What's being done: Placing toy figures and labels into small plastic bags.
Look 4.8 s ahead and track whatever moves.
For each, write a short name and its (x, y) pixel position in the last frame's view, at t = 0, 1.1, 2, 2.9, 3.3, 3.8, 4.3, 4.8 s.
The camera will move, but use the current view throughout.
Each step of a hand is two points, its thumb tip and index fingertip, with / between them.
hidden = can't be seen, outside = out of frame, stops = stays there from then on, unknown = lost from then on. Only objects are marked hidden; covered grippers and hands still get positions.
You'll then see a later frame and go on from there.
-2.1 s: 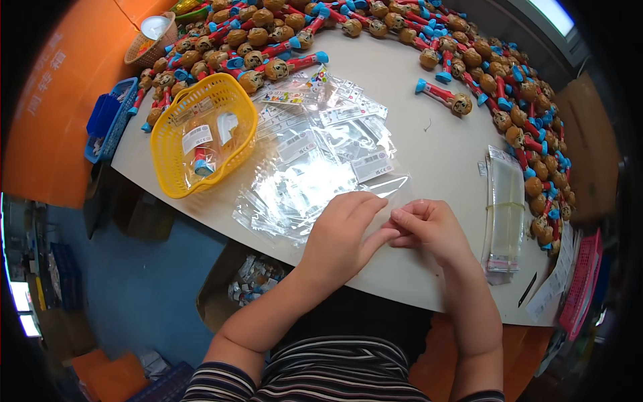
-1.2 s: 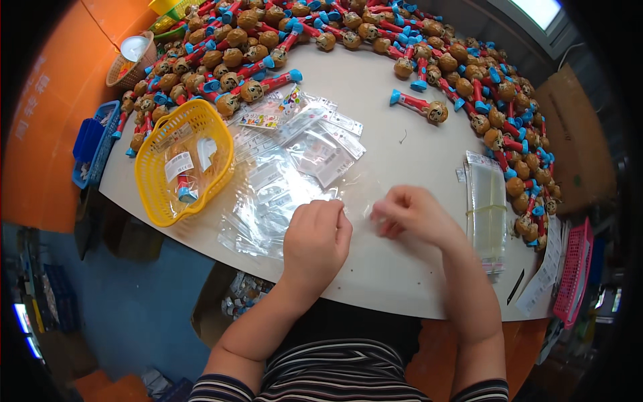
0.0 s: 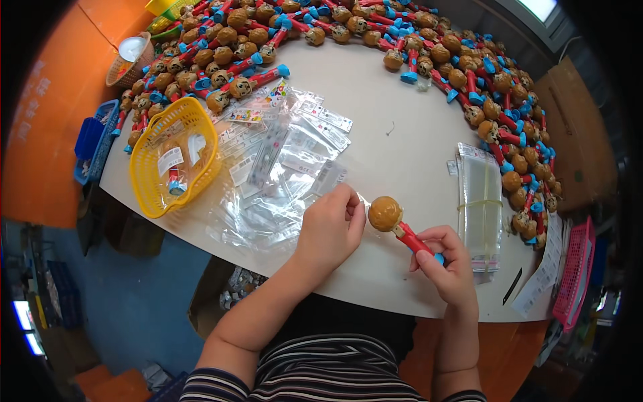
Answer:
toy figure with brown head, red body and blue base: (404, 232) (385, 237) (390, 236) (370, 211) (360, 205) (352, 201) (352, 191) (339, 202)
clear plastic bag with barcode label: (329, 181) (331, 185) (347, 197) (361, 196) (358, 195) (351, 193) (352, 186) (340, 197)
left hand: (361, 207)/(355, 207) (366, 214)/(361, 209) (381, 235)/(376, 227) (398, 262)/(397, 254) (398, 257)/(394, 250) (383, 250)/(375, 229) (352, 241)/(342, 222) (338, 254)/(331, 238)
right hand: (417, 255)/(417, 239) (400, 254)/(400, 242) (409, 264)/(419, 245) (409, 252)/(417, 239) (406, 244)/(413, 223) (394, 236)/(398, 221) (382, 239)/(384, 234) (379, 247)/(380, 235)

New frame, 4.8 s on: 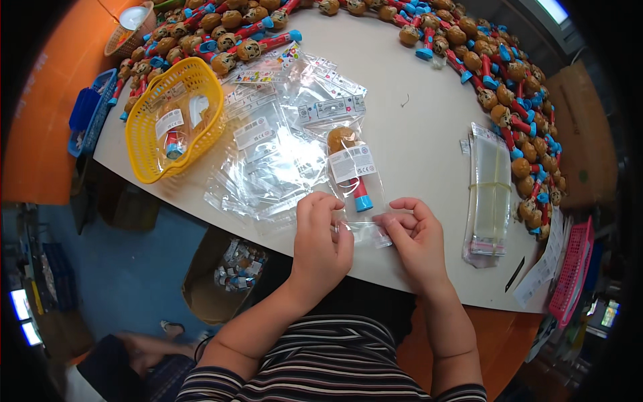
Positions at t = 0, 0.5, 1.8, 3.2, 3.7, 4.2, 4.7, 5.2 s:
toy figure with brown head, red body and blue base: (352, 169) (345, 172) (355, 166) (363, 162) (362, 172) (368, 175) stops
clear plastic bag with barcode label: (351, 165) (346, 167) (358, 158) (368, 158) (368, 165) (373, 168) stops
left hand: (347, 226)/(340, 207) (372, 245)/(376, 235) (279, 232)/(273, 233) (340, 237)/(356, 203) (355, 239)/(351, 225) (359, 236)/(354, 216) (352, 230)/(339, 227) (361, 215)/(350, 199)
right hand: (389, 220)/(390, 208) (386, 230)/(376, 224) (389, 216)/(380, 222) (392, 222)/(387, 209) (402, 228)/(397, 219) (410, 226)/(396, 224) (401, 226)/(393, 229) (399, 215)/(393, 214)

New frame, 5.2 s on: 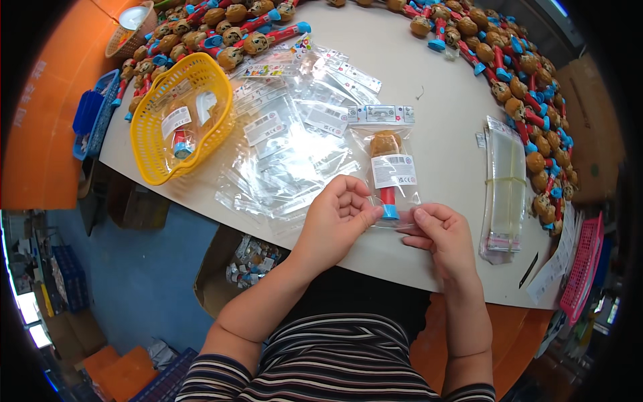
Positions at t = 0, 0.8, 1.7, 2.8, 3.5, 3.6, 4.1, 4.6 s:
toy figure with brown head, red body and blue base: (387, 174) (401, 193) (366, 194) (332, 188) (178, 119) stops
clear plastic bag with barcode label: (390, 169) (402, 185) (365, 181) (328, 177) (181, 112) stops
clear plastic bag with barcode label: hidden hidden hidden hidden hidden (267, 143) (308, 142) (311, 131)
left hand: (379, 213)/(368, 196) (383, 209)/(365, 178) (376, 168)/(369, 141) (334, 161)/(317, 138) (243, 128)/(222, 114) (307, 185)/(298, 169) (343, 195)/(338, 182) (341, 190)/(337, 175)
right hand: (418, 212)/(411, 211) (435, 218)/(435, 222) (398, 228)/(400, 197) (372, 237)/(382, 207) (414, 222)/(411, 216) (411, 218)/(408, 213) (347, 179)/(337, 179) (346, 167)/(343, 171)

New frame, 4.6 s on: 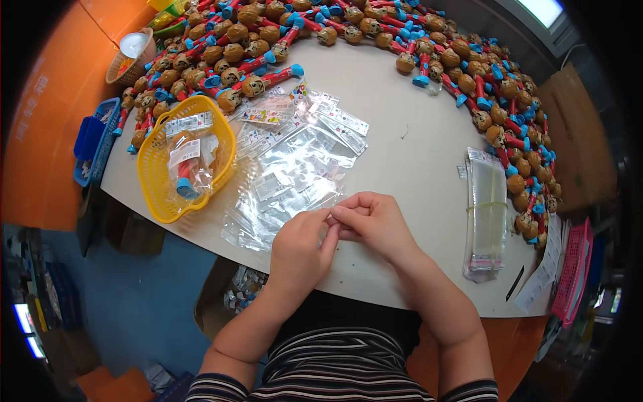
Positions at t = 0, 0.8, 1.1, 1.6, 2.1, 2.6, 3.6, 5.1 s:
toy figure with brown head, red body and blue base: (447, 83) (447, 83) (447, 83) (453, 86) (391, 208) (375, 230) (380, 226) (333, 196)
clear plastic bag with barcode label: (306, 176) (312, 187) (302, 189) (311, 194) (302, 190) (303, 187) (321, 181) (324, 179)
left hand: (334, 228)/(331, 215) (351, 226)/(348, 213) (335, 222)/(338, 212) (342, 234)/(340, 230) (341, 217)/(342, 210) (340, 211)/(340, 206) (367, 214)/(368, 208) (345, 218)/(336, 202)
right hand: (338, 207)/(335, 210) (355, 209)/(360, 219) (362, 216)/(357, 214) (454, 98)/(461, 92) (418, 222)/(411, 202) (399, 246)/(391, 231) (393, 246)/(393, 227) (360, 228)/(374, 195)

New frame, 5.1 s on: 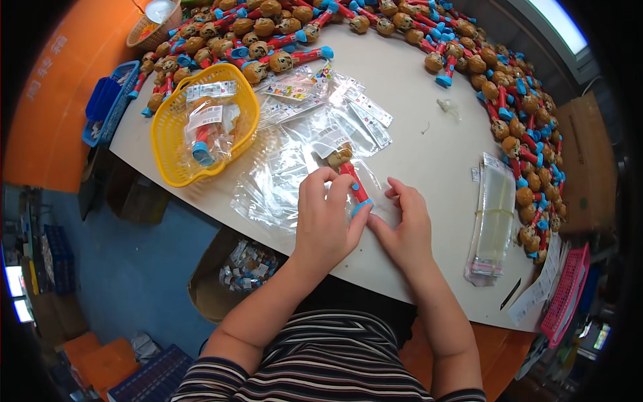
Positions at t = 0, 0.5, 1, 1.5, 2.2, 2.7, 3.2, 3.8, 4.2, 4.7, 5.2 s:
toy figure with brown head, red body and blue base: (351, 178) (347, 173) (331, 164) (342, 168) (359, 195) (367, 201) (353, 190) (350, 191) stops
clear plastic bag with barcode label: (342, 161) (336, 155) (325, 155) (337, 161) (353, 187) (363, 193) (352, 181) stops
left hand: (358, 202)/(352, 184) (342, 200)/(339, 171) (355, 204)/(357, 196) (359, 216)/(357, 207) (327, 151)/(338, 147) (355, 171)/(354, 161) (339, 210)/(312, 176) (389, 255)/(390, 244) (383, 256)/(385, 246) (381, 255)/(384, 243) (377, 256)/(384, 243)
right hand: (371, 215)/(389, 184) (369, 211)/(376, 170) (366, 199)/(372, 168) (366, 200)/(374, 167) (388, 249)/(403, 243) (389, 242)/(410, 230) (370, 242)/(383, 229) (398, 234)/(399, 226) (399, 232)/(405, 226) (392, 236)/(399, 230) (390, 235)/(398, 228)

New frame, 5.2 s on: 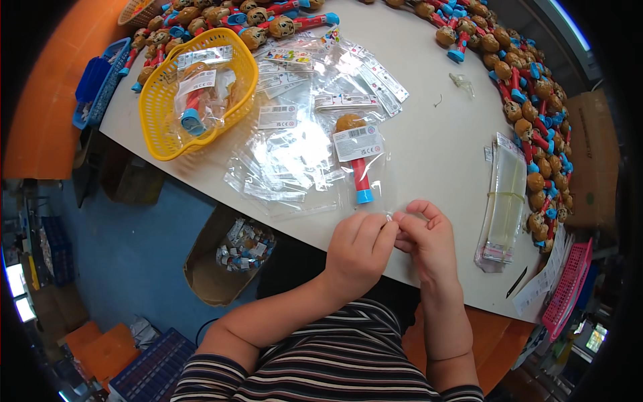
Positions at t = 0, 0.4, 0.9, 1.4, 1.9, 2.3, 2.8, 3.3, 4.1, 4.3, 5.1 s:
toy figure with brown head, red body and blue base: (358, 159) (358, 158) (356, 154) (361, 153) (363, 152) (363, 152) (362, 161) (361, 158) (460, 171) stops
clear plastic bag with barcode label: (360, 151) (360, 151) (358, 146) (365, 143) (366, 144) (366, 144) (365, 153) (363, 149) (459, 160) stops
clear plastic bag with barcode label: hidden hidden hidden hidden hidden hidden hidden (291, 153) (293, 150) (297, 130) (323, 134)
left hand: (387, 236)/(395, 222) (385, 237)/(394, 220) (306, 224)/(302, 226) (166, 73)/(165, 73) (122, 93)/(122, 84) (336, 228)/(359, 215) (343, 216)/(340, 212) (350, 212)/(337, 196) (325, 187)/(317, 173) (328, 180)/(318, 166) (341, 190)/(342, 176)
right hand: (402, 214)/(409, 206) (400, 214)/(407, 207) (400, 208)/(411, 208) (402, 210)/(408, 210) (420, 223)/(422, 214) (407, 224)/(403, 216) (404, 218)/(408, 219) (403, 200)/(400, 198) (486, 207)/(490, 201) (463, 207)/(465, 197) (361, 178)/(352, 172)

